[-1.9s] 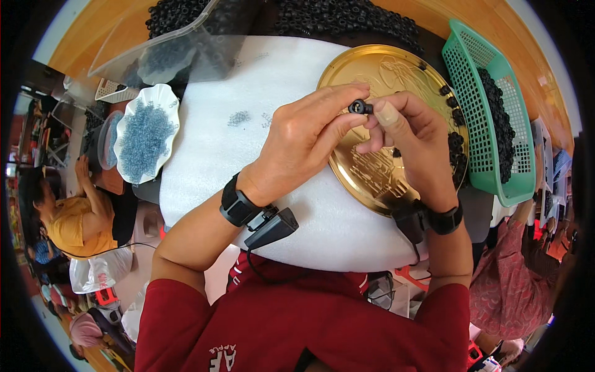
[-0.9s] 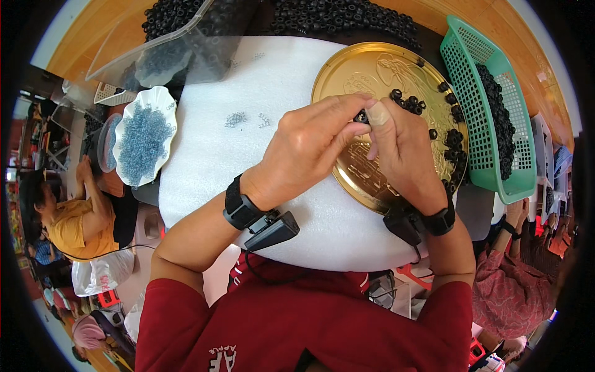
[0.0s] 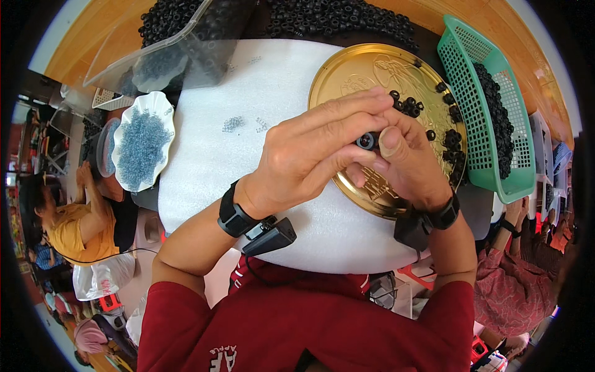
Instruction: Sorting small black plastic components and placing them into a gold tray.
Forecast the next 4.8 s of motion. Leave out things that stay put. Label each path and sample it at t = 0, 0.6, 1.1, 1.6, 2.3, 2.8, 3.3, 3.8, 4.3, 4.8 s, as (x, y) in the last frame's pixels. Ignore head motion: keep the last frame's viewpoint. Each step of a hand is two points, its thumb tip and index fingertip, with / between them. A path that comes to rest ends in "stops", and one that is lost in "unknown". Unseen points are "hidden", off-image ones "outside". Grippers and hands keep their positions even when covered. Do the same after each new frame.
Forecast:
black plastic cord lock: (367, 140) (507, 72) hidden hidden hidden hidden hidden hidden hidden hidden
round black plastic housing: hidden (418, 114) (418, 114) (413, 122) (347, 145) (186, 121) (191, 143) (209, 145) (276, 150) (375, 125)
left hand: (364, 150)/(383, 119) (348, 117)/(350, 68) (340, 109)/(345, 72) (343, 115)/(354, 86) (345, 135)/(369, 105) (197, 123)/(197, 100) (198, 145)/(200, 126) (217, 147)/(224, 122) (287, 143)/(294, 118) (364, 118)/(381, 100)
right hand: (380, 127)/(347, 132) (526, 87)/(495, 61) (427, 103)/(423, 98) (419, 125)/(416, 110) (372, 137)/(370, 59) (260, 111)/(260, 99) (276, 121)/(273, 118) (275, 130)/(264, 123) (309, 135)/(303, 123) (402, 99)/(384, 105)

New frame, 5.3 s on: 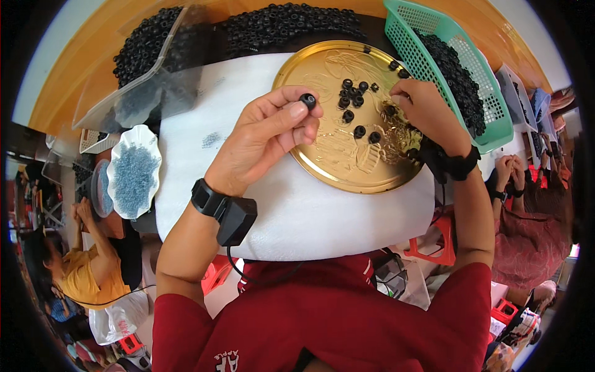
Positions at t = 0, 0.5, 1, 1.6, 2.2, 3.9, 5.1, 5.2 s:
small black plastic plunger: (375, 87) (373, 89) (317, 79) (324, 91) (317, 93) (316, 97) (316, 104) (317, 105)
left hand: (300, 104)/(315, 101) (298, 111)/(315, 101) (295, 102)/(310, 88) (305, 108)/(319, 96) (301, 103)/(311, 96) (305, 105)/(311, 98) (308, 110)/(314, 102) (308, 112)/(315, 104)
right hand: (399, 97)/(397, 95) (384, 88)/(377, 82) (328, 85)/(316, 74) (334, 91)/(317, 87) (329, 94)/(320, 84) (329, 96)/(320, 89) (325, 104)/(322, 95) (324, 105)/(323, 98)

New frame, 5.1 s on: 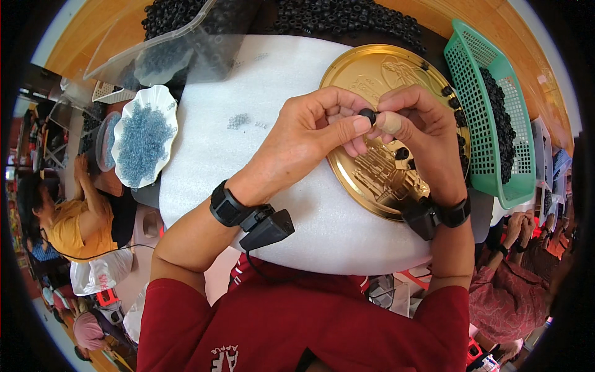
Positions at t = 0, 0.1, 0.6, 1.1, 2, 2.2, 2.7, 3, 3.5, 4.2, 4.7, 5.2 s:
small black plastic plunger: (377, 116) (377, 118) (385, 130) (385, 118) (389, 125) (388, 125) hidden hidden hidden hidden hidden hidden
round black plastic housing: hidden hidden (416, 104) (416, 104) (416, 104) (416, 104) (416, 104) (416, 104) (414, 104) (421, 116) (338, 110) (174, 127)
left hand: (365, 121)/(371, 111) (366, 123)/(371, 114) (367, 135)/(375, 120) (371, 135)/(381, 106) (376, 140)/(388, 113) (374, 139)/(388, 111) (362, 128)/(380, 97) (355, 105)/(362, 64) (356, 111)/(366, 75) (363, 122)/(377, 95) (337, 115)/(353, 79) (173, 135)/(176, 117)
right hand: (385, 119)/(381, 107) (383, 120)/(382, 110) (391, 127)/(377, 133) (399, 107)/(367, 132) (402, 114)/(370, 136) (402, 114)/(366, 130) (391, 106)/(369, 112) (532, 99)/(510, 69) (425, 108)/(418, 99) (425, 125)/(417, 109) (372, 113)/(367, 47) (273, 119)/(272, 113)

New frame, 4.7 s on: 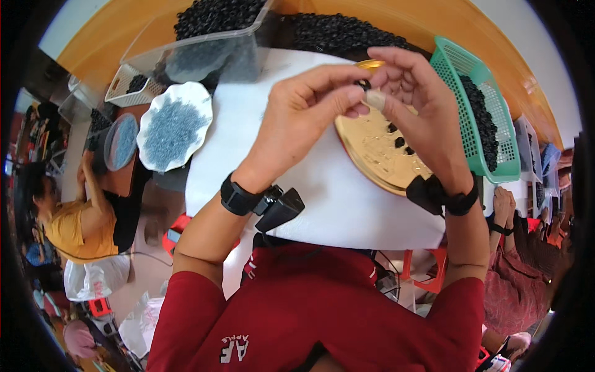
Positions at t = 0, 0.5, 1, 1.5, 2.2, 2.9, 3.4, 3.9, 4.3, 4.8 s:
round black plastic housing: (363, 85) (219, 109) (259, 116) (345, 116) (365, 87) (361, 92) (367, 100) (370, 99) (366, 85) (364, 88)
round black plastic housing: (422, 132) (422, 132) (422, 132) (422, 132) (422, 132) (405, 132) (407, 132) (407, 132) (407, 132) hidden
small black plastic plunger: hidden hidden hidden hidden hidden (401, 112) (401, 112) (398, 106) (384, 81) (372, 90)
left hand: (356, 97)/(364, 76) (217, 116)/(219, 103) (261, 123)/(263, 108) (342, 128)/(346, 111) (358, 93)/(362, 87) (355, 96)/(357, 90) (361, 107)/(364, 98) (362, 106)/(367, 97) (363, 96)/(367, 84) (362, 100)/(365, 88)
right hand: (378, 96)/(374, 54) (296, 114)/(294, 111) (302, 111)/(296, 106) (362, 117)/(354, 106) (417, 112)/(412, 107) (412, 129)/(411, 125) (413, 111)/(407, 106) (404, 110)/(402, 108) (398, 85)/(383, 76) (385, 92)/(373, 84)

